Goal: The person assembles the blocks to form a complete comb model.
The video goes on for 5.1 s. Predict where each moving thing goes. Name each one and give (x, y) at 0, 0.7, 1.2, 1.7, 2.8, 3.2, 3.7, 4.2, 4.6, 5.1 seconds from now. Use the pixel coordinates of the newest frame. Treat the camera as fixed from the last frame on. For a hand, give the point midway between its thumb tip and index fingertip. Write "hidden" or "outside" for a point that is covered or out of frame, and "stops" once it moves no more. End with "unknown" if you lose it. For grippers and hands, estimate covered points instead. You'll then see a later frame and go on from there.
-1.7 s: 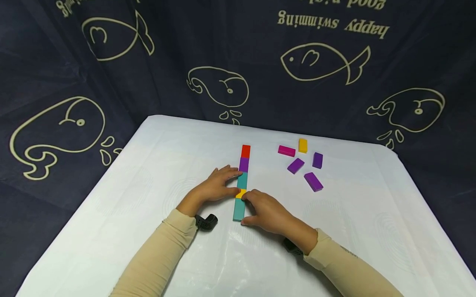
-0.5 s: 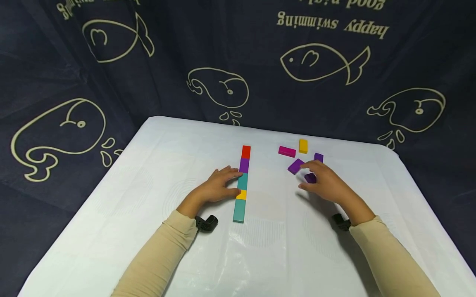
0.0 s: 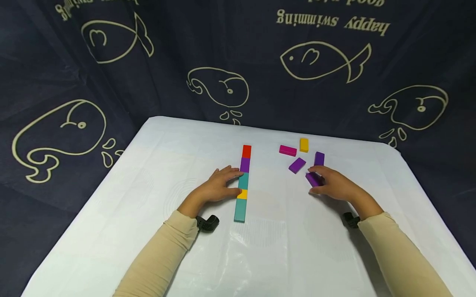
large light purple block: (314, 181) (315, 183) (313, 185) (302, 184) (262, 203) (248, 217) (241, 229) (242, 234) stops
right hand: (311, 182) (315, 186) (316, 186) (304, 186) (263, 207) (249, 220) (242, 232) (242, 238) stops

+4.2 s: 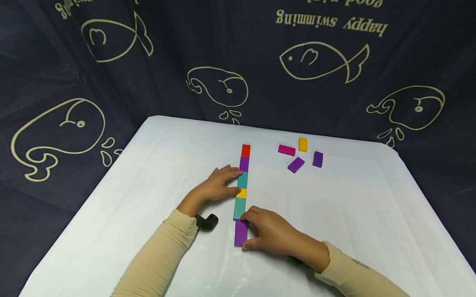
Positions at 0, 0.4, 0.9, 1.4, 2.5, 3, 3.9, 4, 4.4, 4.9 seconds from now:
medium purple block: (296, 165) (296, 165) (296, 165) (296, 165) (296, 165) (296, 165) (294, 166) (293, 166) (292, 166) (284, 162)
right hand: (241, 237) (241, 238) (239, 238) (239, 237) (285, 185) (297, 165) (299, 165) (298, 166) (297, 166) (290, 161)

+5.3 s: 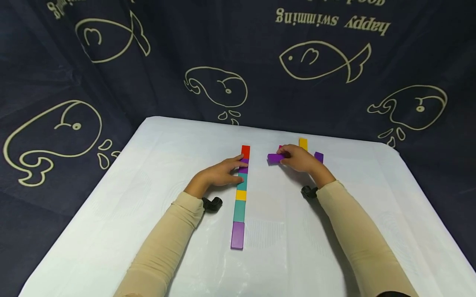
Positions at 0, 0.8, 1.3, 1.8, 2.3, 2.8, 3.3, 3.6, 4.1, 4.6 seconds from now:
medium purple block: (276, 158) (262, 152) (258, 151) stops
right hand: (281, 158) (266, 151) (261, 151) (260, 150) (260, 150) (278, 146) (288, 149) (288, 151) (287, 152) (283, 154)

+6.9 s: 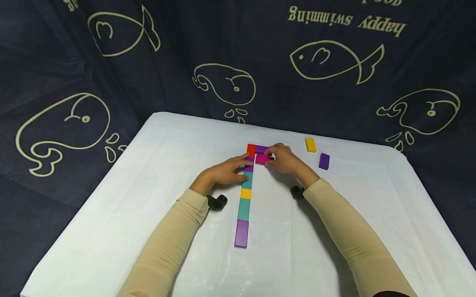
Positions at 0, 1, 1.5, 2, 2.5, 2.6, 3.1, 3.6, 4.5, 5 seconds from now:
right hand: (266, 160) (264, 160) (264, 160) (271, 157) (299, 155) (305, 154) (327, 158) stops

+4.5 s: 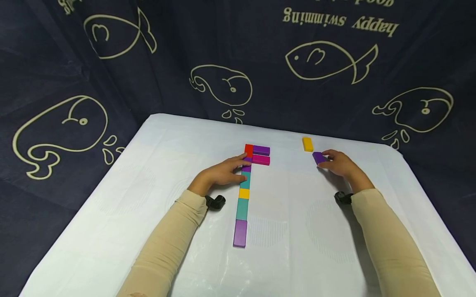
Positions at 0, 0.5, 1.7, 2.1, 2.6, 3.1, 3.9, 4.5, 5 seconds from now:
dark purple block: (321, 159) (321, 160) (309, 163) (308, 164) (303, 166) (298, 166) (288, 167) (280, 168) (276, 169)
right hand: (323, 159) (323, 160) (311, 163) (310, 164) (306, 166) (300, 166) (291, 167) (283, 168) (278, 169)

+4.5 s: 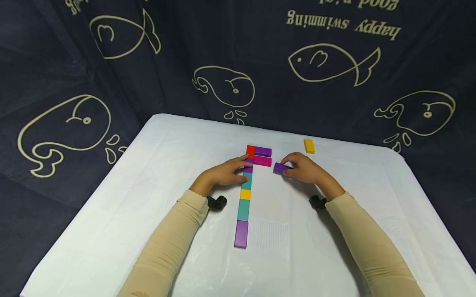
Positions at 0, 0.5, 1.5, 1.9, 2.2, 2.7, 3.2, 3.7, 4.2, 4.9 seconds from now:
dark purple block: (282, 169) (278, 170) (268, 171) (264, 171) stops
right hand: (284, 169) (279, 170) (269, 171) (265, 171) (263, 172) (262, 171) (262, 171) (261, 171) (270, 162) (305, 144)

